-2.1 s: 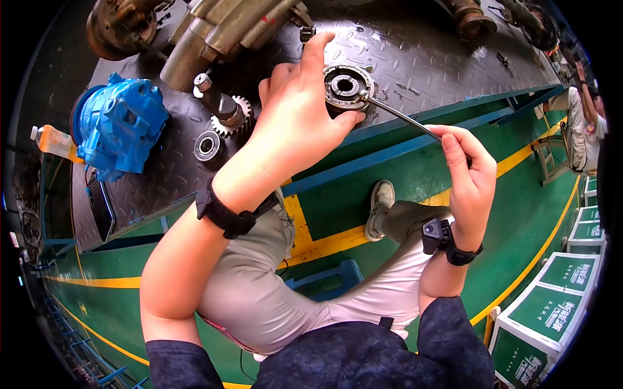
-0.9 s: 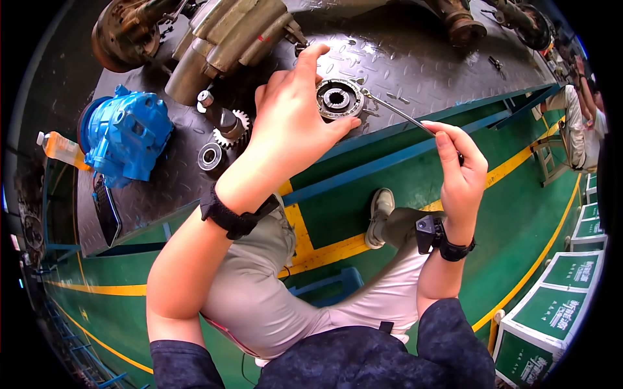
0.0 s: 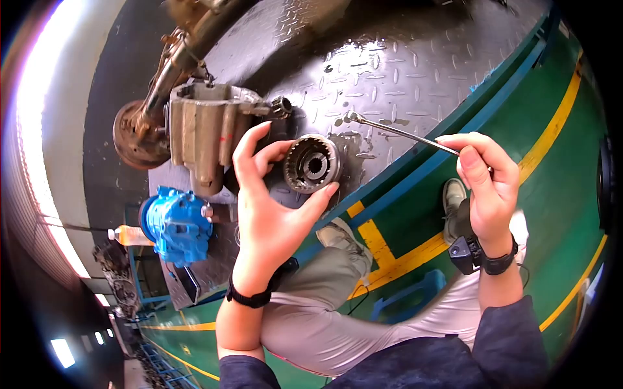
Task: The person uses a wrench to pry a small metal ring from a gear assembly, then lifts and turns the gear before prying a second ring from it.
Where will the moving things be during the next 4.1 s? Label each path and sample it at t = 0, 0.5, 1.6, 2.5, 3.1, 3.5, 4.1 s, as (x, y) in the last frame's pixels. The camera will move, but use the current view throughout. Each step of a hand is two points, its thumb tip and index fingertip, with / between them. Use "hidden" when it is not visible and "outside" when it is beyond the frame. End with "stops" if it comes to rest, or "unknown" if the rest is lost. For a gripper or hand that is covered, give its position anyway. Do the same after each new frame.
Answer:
steel combination wrench: (411, 136) (426, 132) (425, 143) (414, 150) stops
left hand: (327, 188)/(265, 123) (315, 184)/(248, 125) (326, 185)/(267, 128) (325, 193)/(283, 132) (329, 192)/(280, 134) (328, 190)/(279, 136) (327, 186)/(276, 136)
right hand: (464, 150)/(444, 143) (477, 147)/(456, 141) (479, 159)/(458, 150) (467, 165)/(449, 154) (462, 167)/(444, 160) stops

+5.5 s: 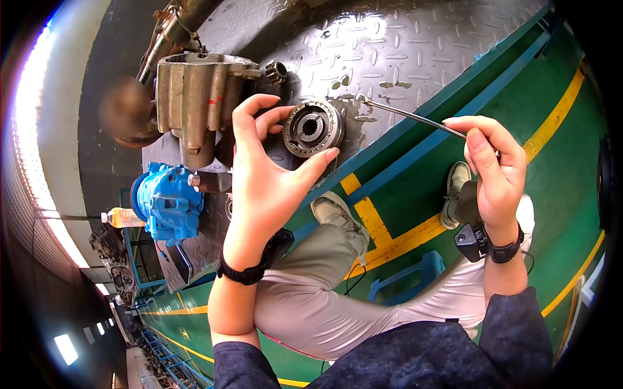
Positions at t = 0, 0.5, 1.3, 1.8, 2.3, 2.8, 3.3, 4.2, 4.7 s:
steel combination wrench: (417, 118) (415, 118) (420, 124) (421, 126) (423, 125) (426, 124) (429, 123) (425, 119) (437, 127)
round steel gear sleeve with internal teeth: (312, 128) (306, 125) (309, 119) (305, 118) (312, 123) (304, 119) (319, 129) (308, 130) (239, 201)
left hand: (326, 153)/(271, 98) (321, 151)/(261, 95) (319, 134)/(268, 97) (304, 118)/(264, 98) (322, 144)/(267, 98) (317, 139)/(253, 98) (328, 150)/(275, 100) (331, 153)/(266, 88) (263, 217)/(207, 153)
right hand: (471, 133)/(451, 123) (469, 134)/(449, 124) (471, 138)/(450, 129) (469, 139)/(449, 129) (469, 137)/(451, 128) (473, 138)/(455, 128) (479, 137)/(459, 127) (481, 145)/(464, 128) (500, 143)/(470, 127)

